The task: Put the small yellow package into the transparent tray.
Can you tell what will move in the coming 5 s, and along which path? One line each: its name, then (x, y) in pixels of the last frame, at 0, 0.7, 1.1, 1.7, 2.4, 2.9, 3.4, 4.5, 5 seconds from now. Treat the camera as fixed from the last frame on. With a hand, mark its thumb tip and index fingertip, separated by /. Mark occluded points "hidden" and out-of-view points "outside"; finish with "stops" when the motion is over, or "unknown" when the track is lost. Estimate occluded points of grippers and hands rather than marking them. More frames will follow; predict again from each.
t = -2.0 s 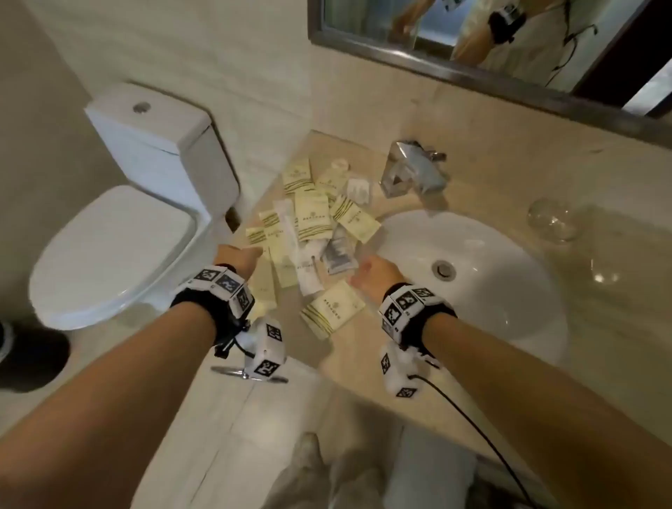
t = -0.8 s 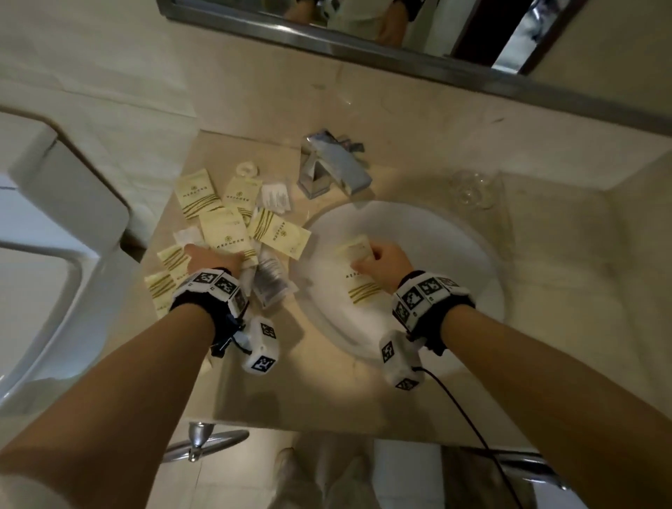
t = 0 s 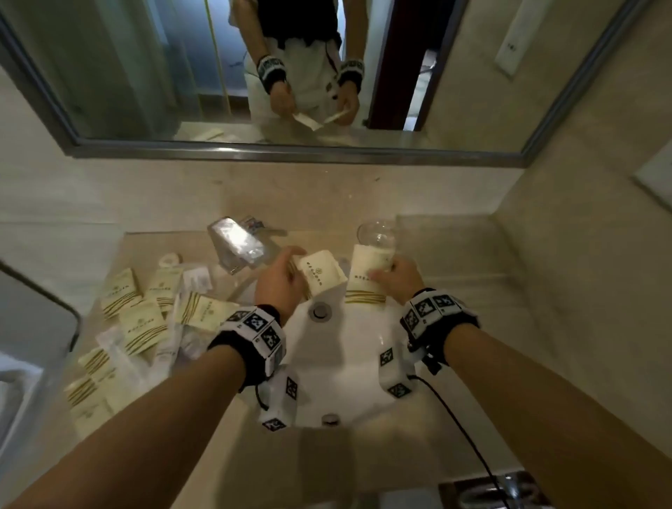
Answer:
small yellow package: (369, 275) (423, 248) (412, 250) (415, 247) (424, 253) (447, 272) (471, 308) (446, 297) (446, 297)
small yellow package: (320, 273) (430, 268) (420, 271) (421, 269) (428, 276) (442, 300) (406, 285) (473, 285) (488, 303)
transparent tray: (454, 249) (454, 249) (454, 249) (459, 259) (477, 313) (471, 312) stops
left hand: (297, 270)/(306, 256) (416, 246)/(411, 254) (405, 248)/(403, 257) (410, 247)/(408, 253) (421, 248)/(416, 257) (438, 268)/(430, 272) (417, 269)/(417, 271) (454, 274)/(459, 254) (422, 271)/(428, 268)
right hand: (370, 273)/(373, 265) (496, 269)/(473, 283) (494, 277)/(454, 283) (492, 277)/(453, 274) (476, 343)/(476, 340) (476, 278)/(465, 293) (483, 317)/(486, 319) (489, 296)/(499, 299) (510, 309)/(514, 309)

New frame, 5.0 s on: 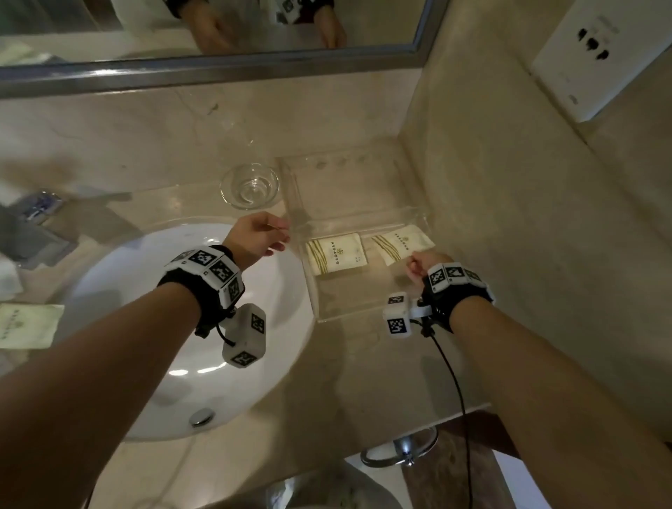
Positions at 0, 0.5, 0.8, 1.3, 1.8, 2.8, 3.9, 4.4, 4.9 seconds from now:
small yellow package: (27, 325) (27, 325) (27, 325) (27, 325) (24, 320) outside (342, 244) (336, 250) (337, 249)
small yellow package: hidden outside outside outside outside outside (232, 225) (252, 241) (308, 243)
left hand: (285, 233)/(287, 229) (182, 237)/(184, 236) (25, 279)/(23, 289) outside outside outside (214, 219)/(214, 195) (244, 235)/(241, 212) (297, 245)/(293, 204)
right hand: (411, 255)/(413, 257) (361, 217)/(354, 224) (116, 185)/(111, 216) outside/(17, 300) (15, 326)/(49, 303) outside (366, 248)/(362, 246) (358, 264)/(365, 259) (321, 239)/(323, 250)

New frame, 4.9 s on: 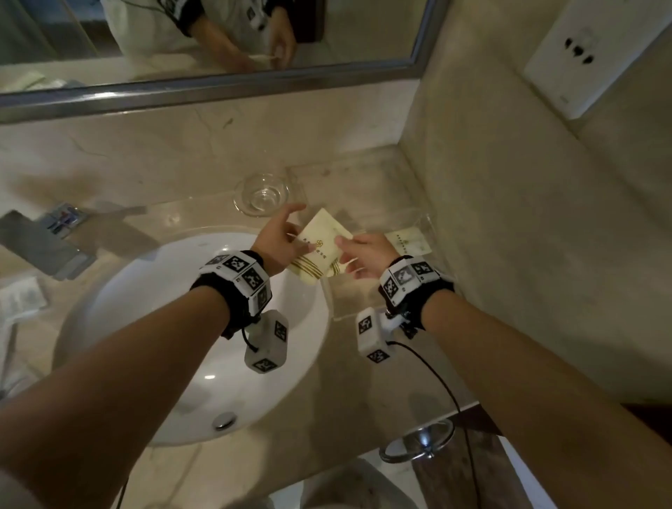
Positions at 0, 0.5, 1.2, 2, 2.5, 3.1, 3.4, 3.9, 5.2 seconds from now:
small yellow package: (320, 246) (417, 253) (394, 242) (406, 237) stops
small yellow package: outside outside outside outside outside outside outside (15, 214) (344, 253)
small yellow package: outside outside outside outside outside outside outside outside (281, 212)
left hand: (313, 247)/(307, 208) (329, 235)/(322, 213) (272, 223)/(271, 207) outside outside outside outside outside (274, 241)/(270, 231)
right hand: (336, 240)/(337, 250) (423, 259)/(423, 259) (413, 226)/(405, 231) outside outside outside outside (26, 212)/(32, 205) (362, 251)/(361, 250)

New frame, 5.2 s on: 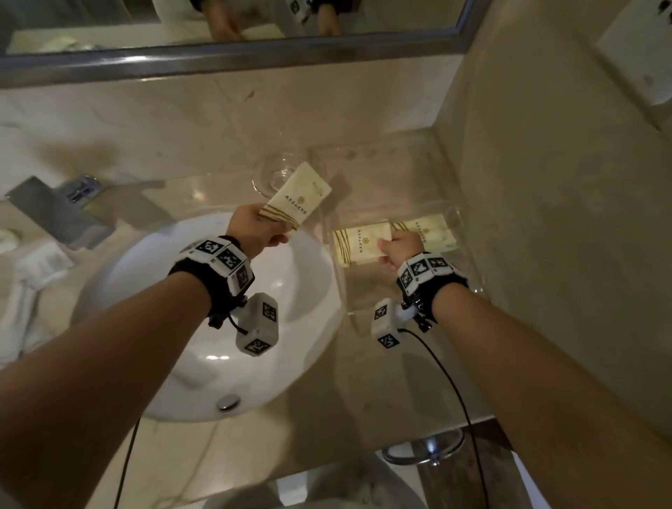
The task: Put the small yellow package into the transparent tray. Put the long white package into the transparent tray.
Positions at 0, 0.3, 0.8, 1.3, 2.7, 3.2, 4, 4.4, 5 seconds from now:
small yellow package: (297, 196) (309, 206) (377, 206) (427, 237) (421, 231) stops
long yellow package: outside outside outside outside outside outside outside outside (123, 200)
left hand: (289, 226)/(285, 215) (291, 221)/(291, 222) (358, 214)/(353, 220) (345, 214)/(347, 218) outside outside outside outside (20, 186)/(51, 186)
right hand: (381, 243)/(381, 242) (381, 228)/(386, 229) (397, 224)/(399, 228) (452, 251)/(456, 259) outside outside outside outside (191, 220)/(191, 224)

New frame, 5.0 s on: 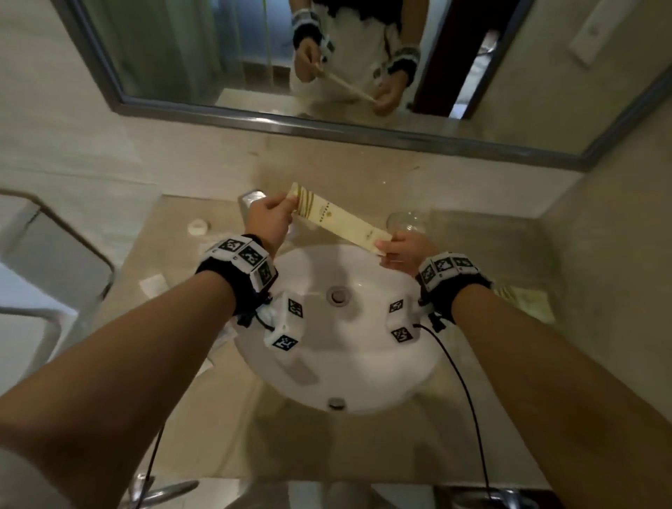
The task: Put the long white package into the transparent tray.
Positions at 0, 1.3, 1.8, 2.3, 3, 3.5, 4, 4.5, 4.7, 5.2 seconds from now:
long yellow package: (341, 220) (480, 328) (498, 329) (498, 329) (498, 329) hidden hidden hidden hidden hidden
long yellow package: hidden (422, 282) (449, 287) (458, 290) (497, 305) (490, 327) (479, 322) stops
left hand: (294, 197)/(305, 201) (432, 247)/(421, 262) (471, 248)/(471, 255) (470, 238)/(471, 240) (464, 272)/(463, 267) (456, 293)/(453, 292) (406, 267)/(406, 270) (186, 271)/(184, 276) (142, 304)/(145, 309) (170, 307)/(156, 307)
right hand: (375, 245)/(378, 247) (516, 324)/(532, 325) (514, 291)/(507, 308) (464, 314)/(458, 313) (538, 323)/(539, 321) (541, 329)/(542, 324) (482, 263)/(479, 278) (226, 241)/(230, 246) (201, 271)/(209, 276) (187, 303)/(198, 300)

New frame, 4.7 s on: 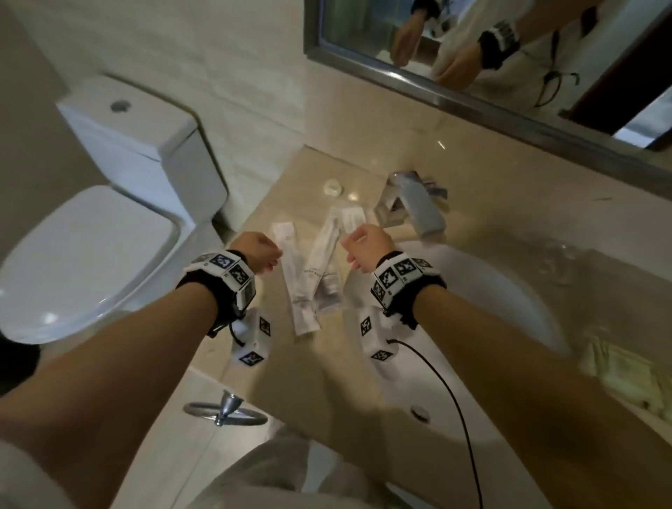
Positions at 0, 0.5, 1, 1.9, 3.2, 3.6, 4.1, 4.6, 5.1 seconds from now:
long white package: (320, 255) (317, 251) (306, 249) (420, 205) (653, 375) outside (650, 437) (660, 450) (660, 450)
long white package: (295, 277) (295, 277) (275, 266) (359, 211) (595, 343) (566, 346) (564, 347) (597, 359) (639, 345)
left hand: (281, 250)/(281, 255) (295, 259)/(281, 253) (260, 236)/(256, 237) (352, 179)/(373, 164) (625, 319)/(632, 325) (594, 338)/(601, 343) (569, 334)/(594, 336) (614, 349)/(605, 300) (655, 335)/(625, 286)
right hand: (342, 238)/(349, 246) (313, 261)/(327, 264) (301, 268)/(315, 261) (435, 215)/(435, 209) outside/(662, 433) outside outside outside (652, 399)/(649, 399)

